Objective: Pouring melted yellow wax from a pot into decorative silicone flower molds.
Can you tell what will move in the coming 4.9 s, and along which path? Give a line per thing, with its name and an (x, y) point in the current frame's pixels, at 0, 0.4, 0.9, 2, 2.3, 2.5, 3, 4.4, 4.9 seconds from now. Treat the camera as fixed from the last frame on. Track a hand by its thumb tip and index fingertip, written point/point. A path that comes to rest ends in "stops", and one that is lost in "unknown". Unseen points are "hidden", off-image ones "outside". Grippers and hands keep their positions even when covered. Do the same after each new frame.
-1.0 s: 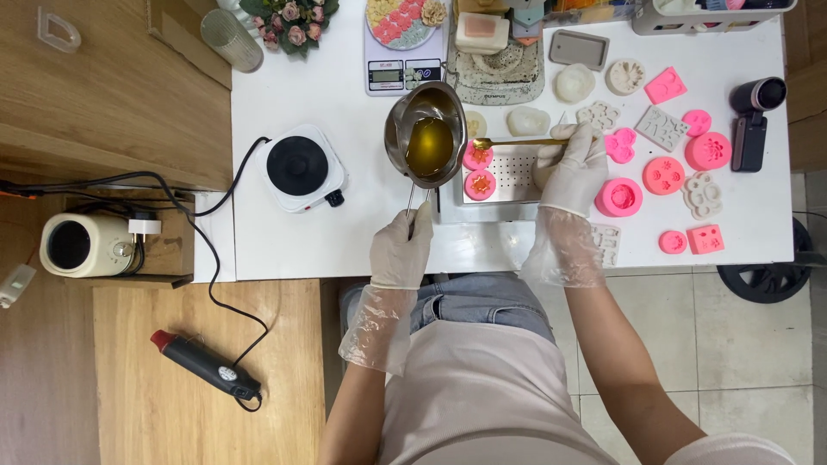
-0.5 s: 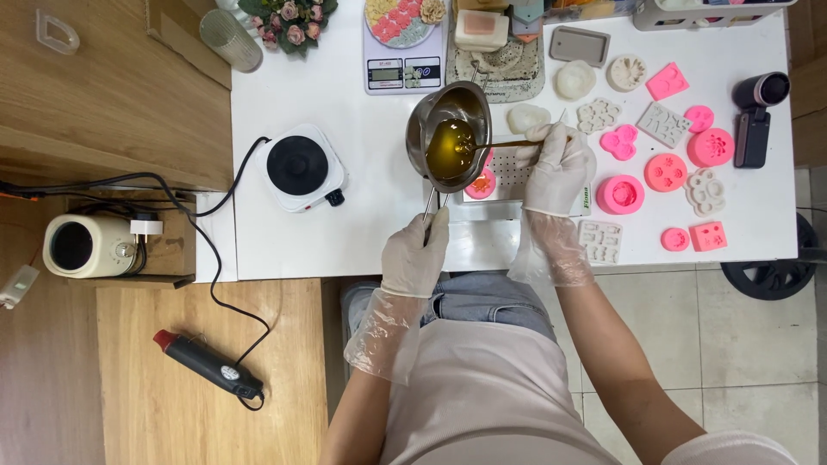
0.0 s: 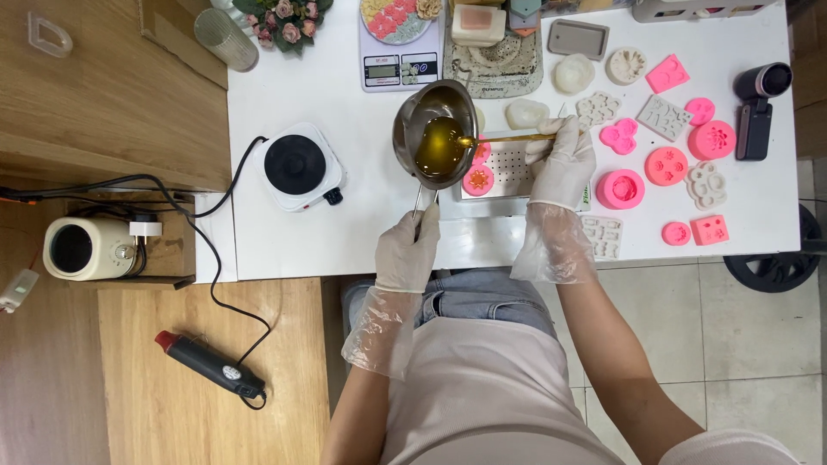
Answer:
stainless steel melting pot: (435, 134) (406, 139) (406, 141) (427, 136) (440, 138) (438, 138) (415, 138) (405, 142) (405, 142)
left hand: (435, 213)/(430, 226) (412, 213)/(413, 232) (412, 214)/(412, 229) (426, 213)/(422, 227) (437, 217)/(429, 227) (436, 217)/(430, 227) (419, 213)/(415, 227) (410, 215)/(409, 232) (411, 215)/(412, 233)
right hand: (573, 120)/(547, 131) (580, 128)/(556, 139) (567, 132)/(545, 141) (559, 122)/(535, 134) (544, 125)/(525, 137) (556, 123)/(532, 135) (579, 121)/(553, 133) (538, 147)/(530, 154) (572, 122)/(551, 132)

